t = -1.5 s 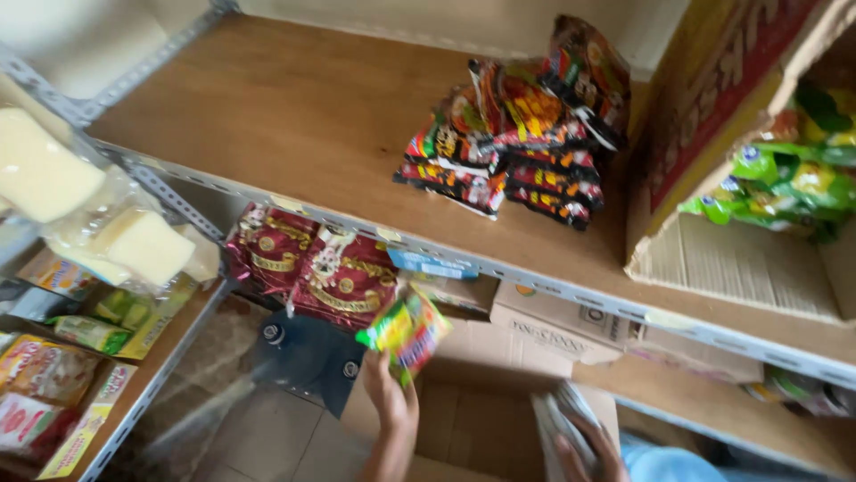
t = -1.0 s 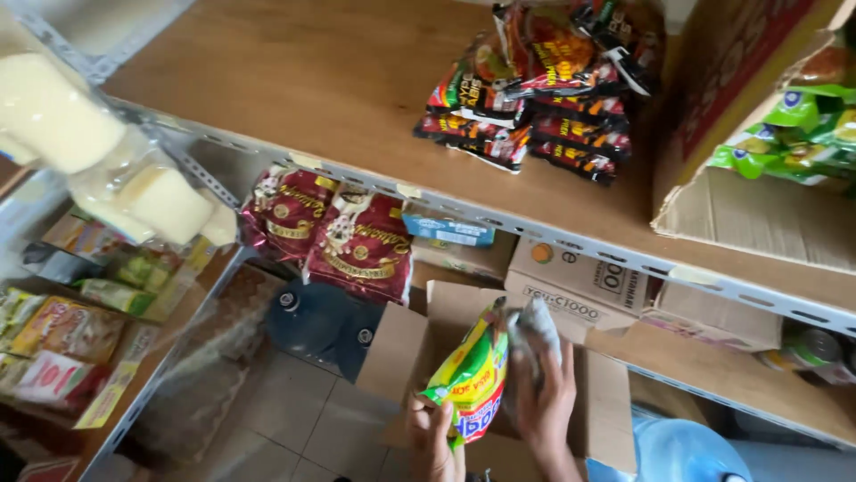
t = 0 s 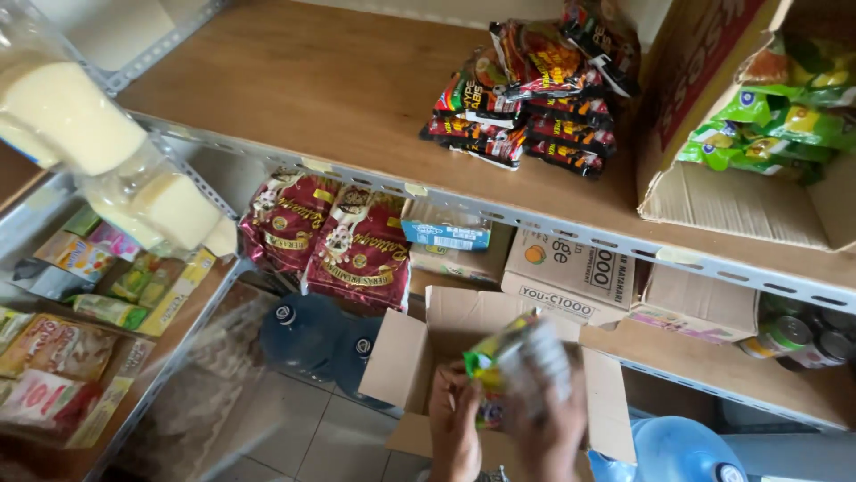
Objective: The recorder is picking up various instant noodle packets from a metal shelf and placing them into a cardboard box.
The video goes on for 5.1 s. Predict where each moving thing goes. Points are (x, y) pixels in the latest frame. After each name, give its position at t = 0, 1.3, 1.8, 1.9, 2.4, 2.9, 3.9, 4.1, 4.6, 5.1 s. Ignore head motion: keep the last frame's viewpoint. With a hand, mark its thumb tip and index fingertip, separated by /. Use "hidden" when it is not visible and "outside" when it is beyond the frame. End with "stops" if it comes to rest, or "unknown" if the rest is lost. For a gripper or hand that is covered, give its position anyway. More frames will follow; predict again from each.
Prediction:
green Sedaap noodle packet: (490, 375) (496, 331) (466, 370) (458, 363) (454, 383) (449, 384) (453, 371) (446, 355) (449, 351) (435, 348)
grey checkered cloth: (535, 364) (518, 357) (517, 338) (481, 371) (496, 332) (503, 353) (502, 370) (477, 384) (450, 396) (435, 404)
left hand: (474, 388)/(469, 383) (420, 344)/(440, 340) (439, 361)/(470, 351) (427, 350)/(464, 342) (436, 380)/(467, 381) (431, 371)/(456, 334) (417, 363)/(447, 358) (408, 350)/(446, 347) (412, 354)/(444, 339) (406, 355)/(443, 341)
right hand: (520, 380)/(528, 360) (504, 372)/(505, 356) (497, 363)/(502, 339) (484, 390)/(483, 367) (493, 354)/(498, 329) (489, 376)/(500, 352) (518, 388)/(518, 360) (478, 409)/(481, 395) (460, 409)/(458, 392) (442, 421)/(442, 391)

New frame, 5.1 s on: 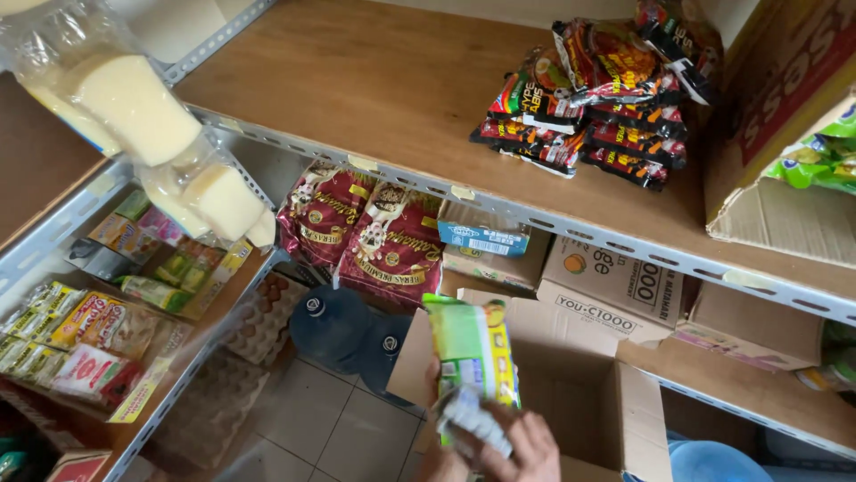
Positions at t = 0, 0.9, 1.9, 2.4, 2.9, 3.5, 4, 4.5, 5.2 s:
green Sedaap noodle packet: (473, 361) (488, 373) (464, 361) (485, 377) (507, 396) (505, 376) (474, 354) (432, 347) (476, 382)
grey checkered cloth: (473, 422) (503, 408) (503, 389) (545, 384) (564, 353) (514, 388) (482, 415) (493, 422) (483, 444)
left hand: (444, 367)/(482, 355) (438, 369)/(473, 352) (434, 372)/(448, 324) (443, 370)/(460, 355) (495, 398)/(489, 353) (479, 397)/(477, 352) (454, 382)/(463, 369) (396, 385)/(413, 350) (433, 374)/(497, 373)
right hand: (480, 440)/(482, 409) (521, 421)/(524, 391) (469, 430)/(502, 371) (535, 399)/(540, 361) (546, 380)/(557, 346) (529, 399)/(524, 385) (502, 422)/(507, 404) (492, 441)/(492, 413) (482, 479)/(478, 436)

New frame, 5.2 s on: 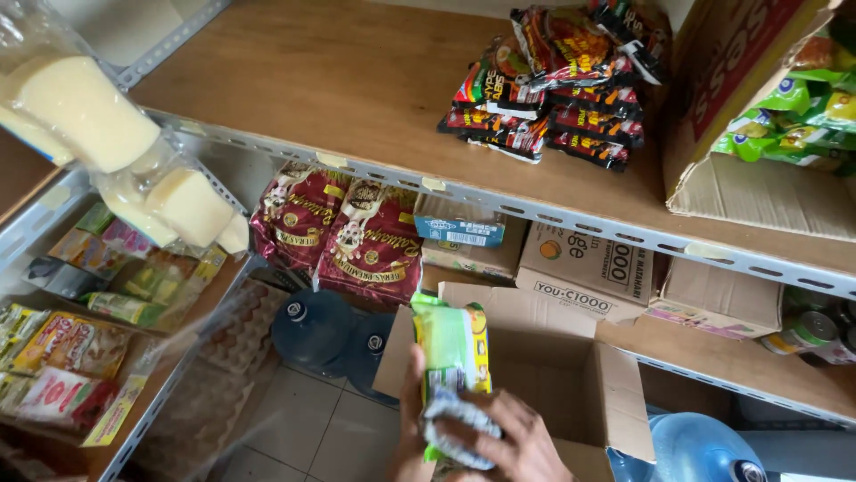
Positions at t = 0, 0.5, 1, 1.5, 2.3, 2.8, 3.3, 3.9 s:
green Sedaap noodle packet: (451, 364) (471, 372) (449, 365) (476, 364) (451, 356) (428, 365) (419, 375) (437, 379)
grey checkered cloth: (459, 423) (456, 417) (458, 414) (531, 395) (450, 414) (466, 400) (492, 352) (476, 400)
left hand: (408, 360)/(471, 355) (448, 376)/(472, 363) (414, 369)/(451, 356) (424, 352)/(427, 319) (421, 389)/(433, 374) (400, 379)/(428, 358) (384, 386)/(411, 361) (410, 376)/(435, 339)
right hand: (459, 457)/(453, 416) (479, 430)/(474, 381) (463, 437)/(459, 397) (499, 400)/(507, 355) (450, 431)/(449, 412) (466, 423)/(462, 406) (477, 385)/(482, 357) (459, 442)/(479, 377)

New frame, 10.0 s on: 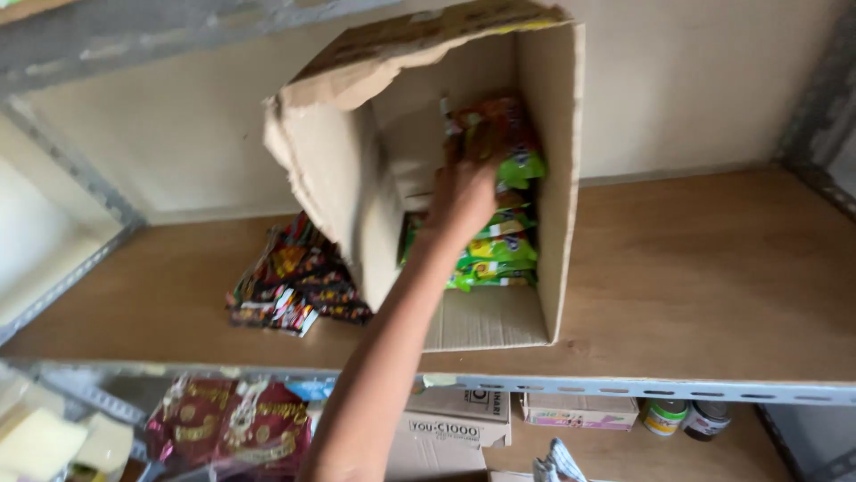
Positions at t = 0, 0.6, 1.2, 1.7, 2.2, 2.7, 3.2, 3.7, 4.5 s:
green Sedaap noodle packet: (498, 141) (489, 146) (489, 146) (489, 146) (489, 146) (489, 146) (489, 146) (489, 146) (449, 174)
grey checkered cloth: hidden hidden hidden (533, 473) (533, 473) (536, 474) (533, 474) (541, 478) (560, 442)
green Sedaap noodle packet: hidden (432, 243) (422, 238) (426, 262) (485, 249) (485, 269) (513, 309) (523, 312) (523, 312)
left hand: (487, 183)/(504, 129) (450, 157)/(431, 115) (420, 265)/(437, 241) (403, 288)/(411, 252) (452, 264)/(469, 237) (443, 295)/(461, 266) (488, 345)/(505, 316) (460, 235)/(426, 167) (430, 223)/(439, 174)

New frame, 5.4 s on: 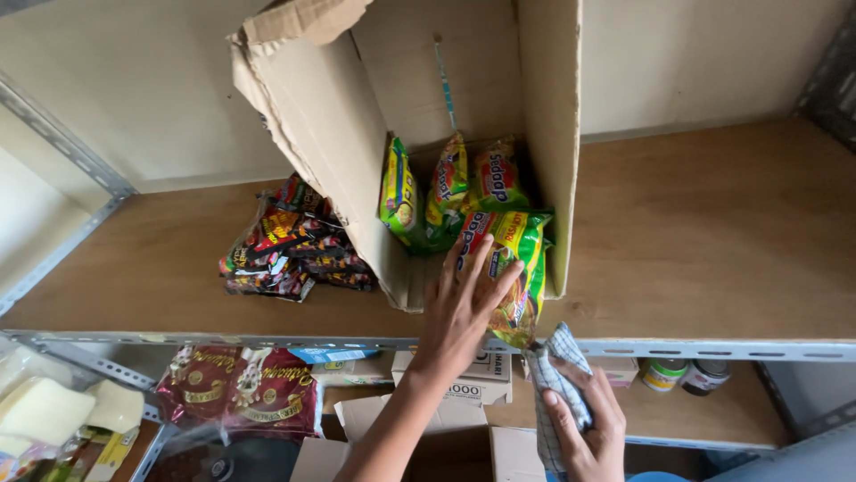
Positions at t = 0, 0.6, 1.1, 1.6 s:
grey checkered cloth: (560, 392) (534, 411) (624, 435) (727, 462)
bunch of green noodle packets: (500, 268) (488, 283) (700, 345) (690, 288)
left hand: (475, 303)/(517, 258) (478, 326)/(467, 280) (665, 403)/(687, 403) (697, 341)/(740, 278)
right hand: (547, 394)/(555, 365) (536, 399)/(536, 378) unknown

